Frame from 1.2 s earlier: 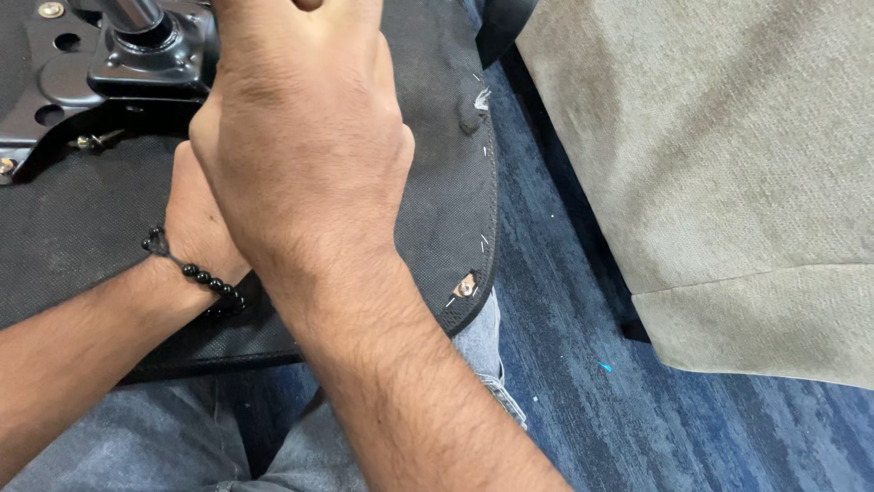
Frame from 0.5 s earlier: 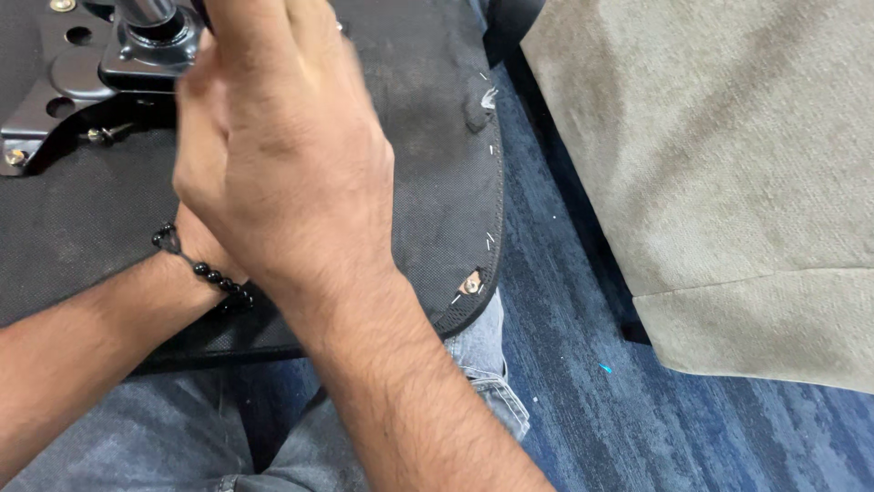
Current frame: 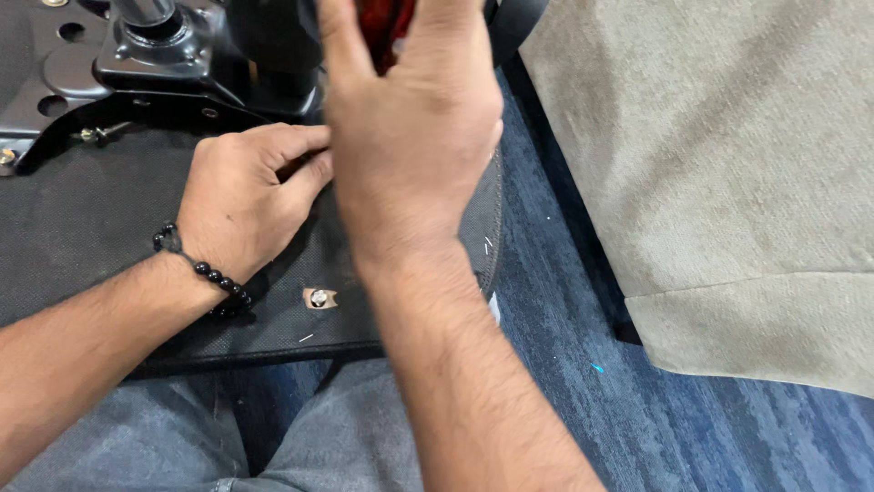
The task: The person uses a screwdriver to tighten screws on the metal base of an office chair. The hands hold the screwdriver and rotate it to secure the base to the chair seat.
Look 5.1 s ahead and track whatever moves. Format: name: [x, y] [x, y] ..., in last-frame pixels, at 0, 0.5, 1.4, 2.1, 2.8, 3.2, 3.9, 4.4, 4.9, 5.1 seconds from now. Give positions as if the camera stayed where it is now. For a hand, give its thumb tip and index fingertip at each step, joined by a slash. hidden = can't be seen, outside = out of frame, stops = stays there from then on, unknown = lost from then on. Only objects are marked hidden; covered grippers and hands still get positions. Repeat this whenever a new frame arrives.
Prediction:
red and black screwdriver: [382, 27] [357, 24] [322, 29] [393, 61] [258, 40] [114, 26] outside outside outside outside
left hand: [333, 157]/[334, 139] [328, 157]/[334, 132] [330, 166]/[311, 174] [334, 157]/[330, 150] [310, 162]/[300, 167] [220, 169]/[219, 146] outside [17, 167]/outside [16, 160]/outside [16, 164]/outside
right hand: outside [333, 42]/[385, 2] [281, 29]/[340, 7] [312, 48]/[389, 50] [230, 86]/[272, 27] [67, 90]/[131, 2] outside outside outside outside

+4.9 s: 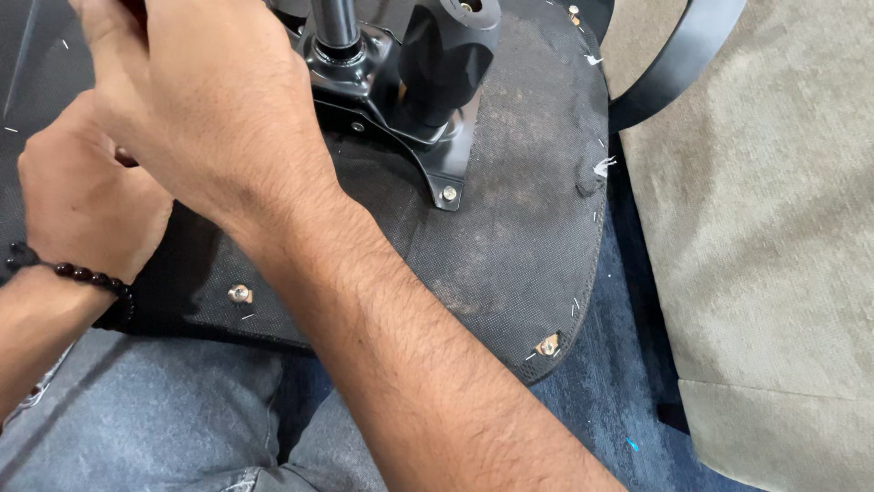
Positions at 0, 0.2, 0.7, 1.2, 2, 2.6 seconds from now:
red and black screwdriver: [135, 11] [139, 7] [101, 6] outside hidden hidden
left hand: [185, 129]/[157, 129] [184, 133]/[152, 123] [181, 129]/[162, 144] [192, 143]/[165, 150] [186, 121]/[165, 130] [186, 118]/[160, 126]
right hand: outside/[120, 56] outside/[119, 42] [53, 11]/[89, 7] [21, 5]/[64, 33] [15, 29]/[66, 60] [5, 30]/[63, 68]

